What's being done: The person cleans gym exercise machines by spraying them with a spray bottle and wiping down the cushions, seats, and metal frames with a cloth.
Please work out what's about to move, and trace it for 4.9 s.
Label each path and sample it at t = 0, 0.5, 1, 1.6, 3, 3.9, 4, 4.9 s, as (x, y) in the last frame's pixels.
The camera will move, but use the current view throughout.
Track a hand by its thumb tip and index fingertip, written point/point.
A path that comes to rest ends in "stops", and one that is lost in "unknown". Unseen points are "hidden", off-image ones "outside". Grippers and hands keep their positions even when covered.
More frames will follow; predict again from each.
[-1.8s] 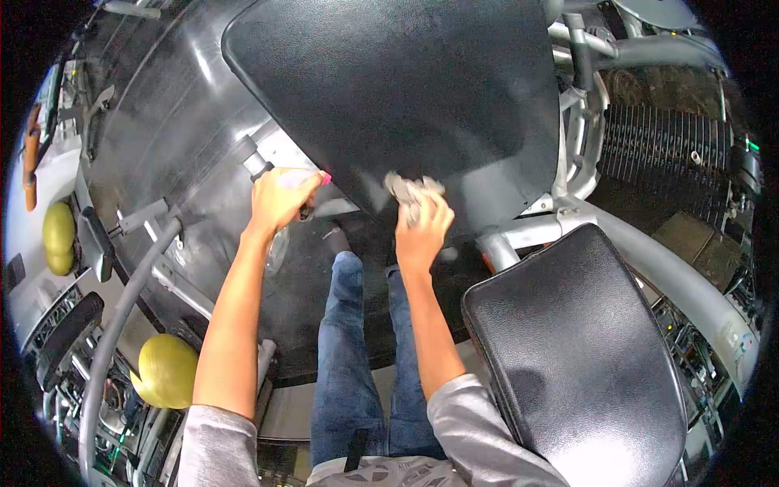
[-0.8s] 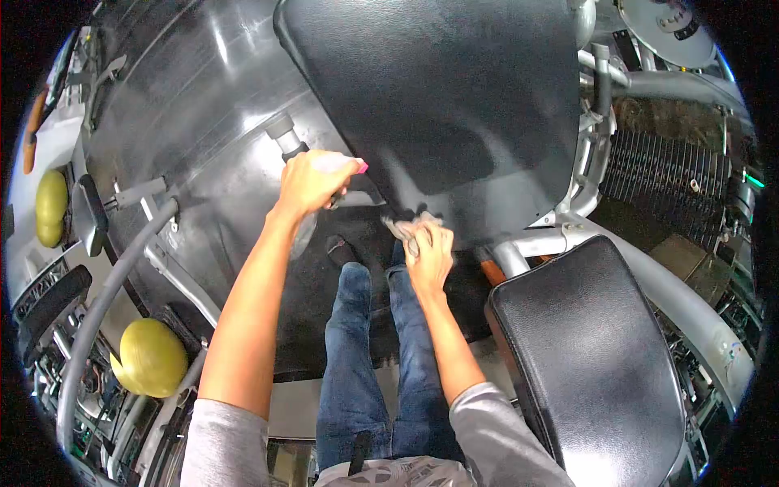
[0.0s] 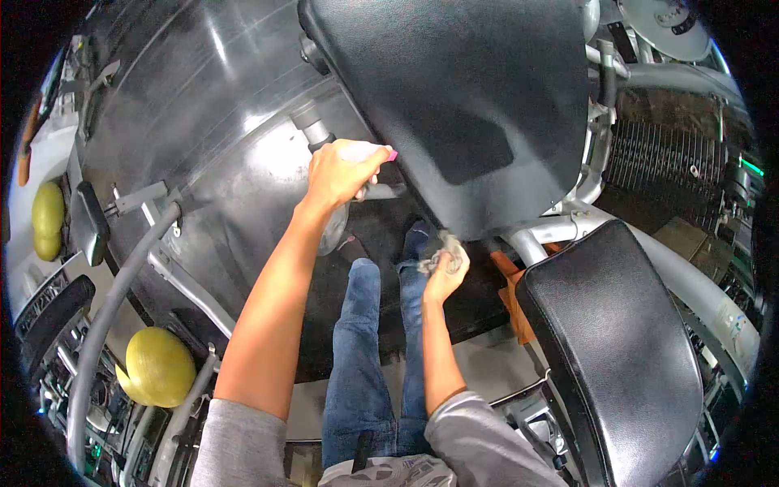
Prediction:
clear spray bottle with pink nozzle: (338, 213) (337, 214) (339, 213) (356, 204) (413, 163) (513, 391) (529, 387) (557, 284)
gray cleaning cloth: (444, 254) (411, 213) (437, 233) (522, 164) (484, 170) (680, 300) (689, 306) (656, 283)
left hand: (390, 149)/(384, 164) (394, 154)/(381, 170) (394, 151)/(377, 174) (407, 144)/(395, 159) (471, 127)/(451, 144) (623, 315)/(586, 322) (631, 307)/(599, 317) (640, 234)/(607, 229)
right hand: (438, 245)/(450, 236) (425, 204)/(421, 199) (449, 225)/(444, 227) (515, 167)/(530, 167) (485, 168)/(496, 164) (685, 293)/(674, 272) (690, 310)/(682, 288) (655, 297)/(651, 271)

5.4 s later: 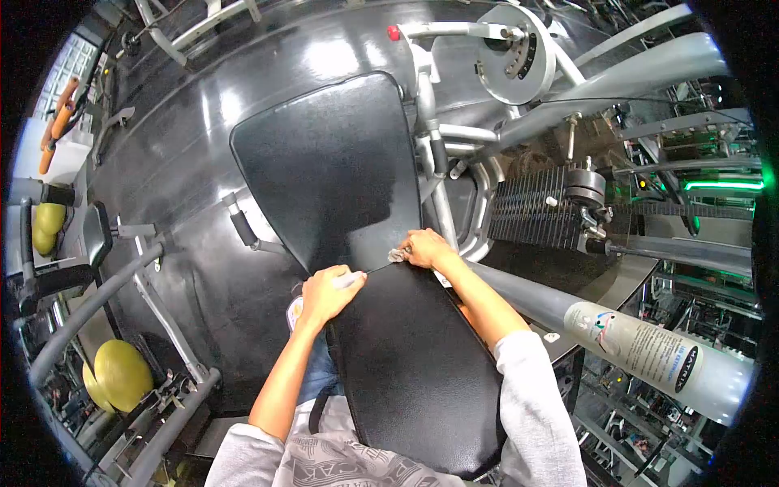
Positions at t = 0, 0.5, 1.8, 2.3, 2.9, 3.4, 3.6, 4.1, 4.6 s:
clear spray bottle with pink nozzle: (299, 310) (299, 314) (269, 300) (251, 309) (238, 333) (251, 342) (260, 353) (264, 356) (268, 338)
gray cleaning cloth: (400, 254) (395, 258) (366, 269) (345, 279) (347, 293) (327, 322) (330, 298) (364, 286) (404, 294)
left hand: (365, 275)/(350, 282) (346, 290)/(338, 301) (297, 288)/(295, 295) (276, 288)/(275, 297) (261, 299)/(263, 309) (277, 311)/(277, 320) (288, 321)/(287, 330) (290, 320)/(289, 331) (302, 301)/(301, 311)
right hand: (401, 251)/(399, 245) (401, 259)/(399, 253) (363, 268)/(372, 265) (344, 280)/(348, 274) (327, 292)/(328, 282) (329, 323)/(333, 315) (333, 301)/(336, 292) (367, 289)/(366, 277) (410, 295)/(410, 286)

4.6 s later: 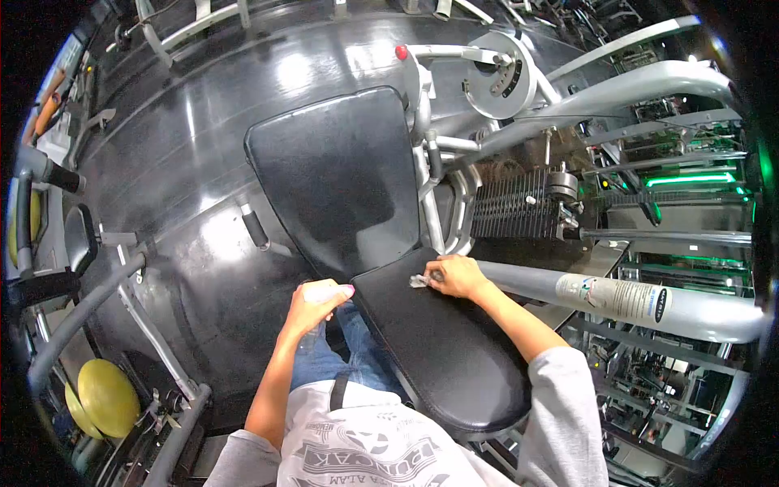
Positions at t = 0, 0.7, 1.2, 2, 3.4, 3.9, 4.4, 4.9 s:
clear spray bottle with pink nozzle: (313, 326) (350, 318) (373, 309) (388, 315) (366, 332) (336, 352) (300, 359) (287, 373)
gray cleaning cloth: (425, 279) (425, 264) (451, 272) (458, 262) (444, 283) (448, 302) (420, 336) (369, 337)
left hand: (349, 286)/(343, 298) (394, 288)/(377, 299) (417, 284)/(400, 294) (432, 289)/(413, 299) (408, 298)/(393, 312) (373, 307)/(367, 318) (338, 311)/(337, 321) (324, 329)/(322, 336)
right hand: (431, 279)/(430, 271) (431, 267)/(425, 263) (457, 278)/(451, 271) (451, 264)/(449, 258) (450, 284)/(444, 276) (454, 302)/(451, 293) (429, 342)/(427, 332) (374, 336)/(376, 327)

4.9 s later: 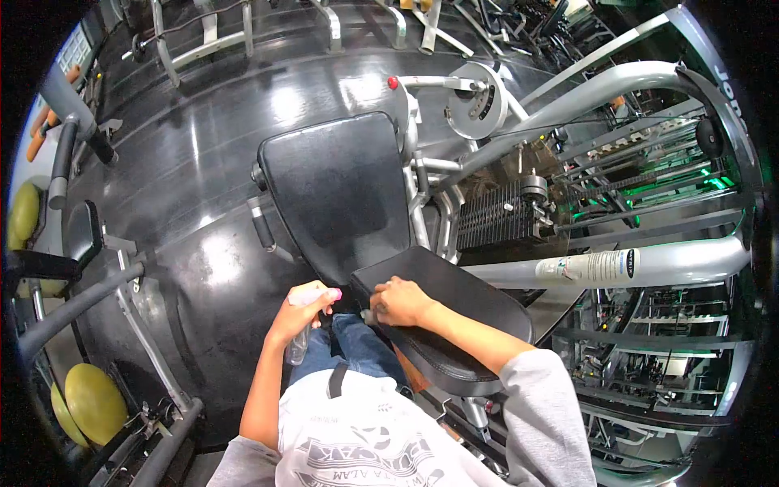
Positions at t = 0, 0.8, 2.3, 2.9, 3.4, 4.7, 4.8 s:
clear spray bottle with pink nozzle: (299, 334) (290, 349) (351, 339) (396, 325) (414, 312) (413, 316) (412, 320)
gray cleaning cloth: (371, 314) (414, 327) (455, 301) (478, 298) (467, 303) (481, 274) (495, 285)
left hand: (336, 289)/(333, 300) (313, 303)/(313, 312) (399, 308)/(385, 319) (442, 298)/(424, 313) (459, 288)/(440, 302) (442, 291)/(428, 300) (440, 293)/(428, 302)
right hand: (376, 312)/(378, 305) (387, 346)/(391, 340) (464, 303)/(457, 297) (488, 301)/(479, 293) (476, 307)/(466, 301) (485, 281)/(481, 277) (501, 289)/(496, 287)

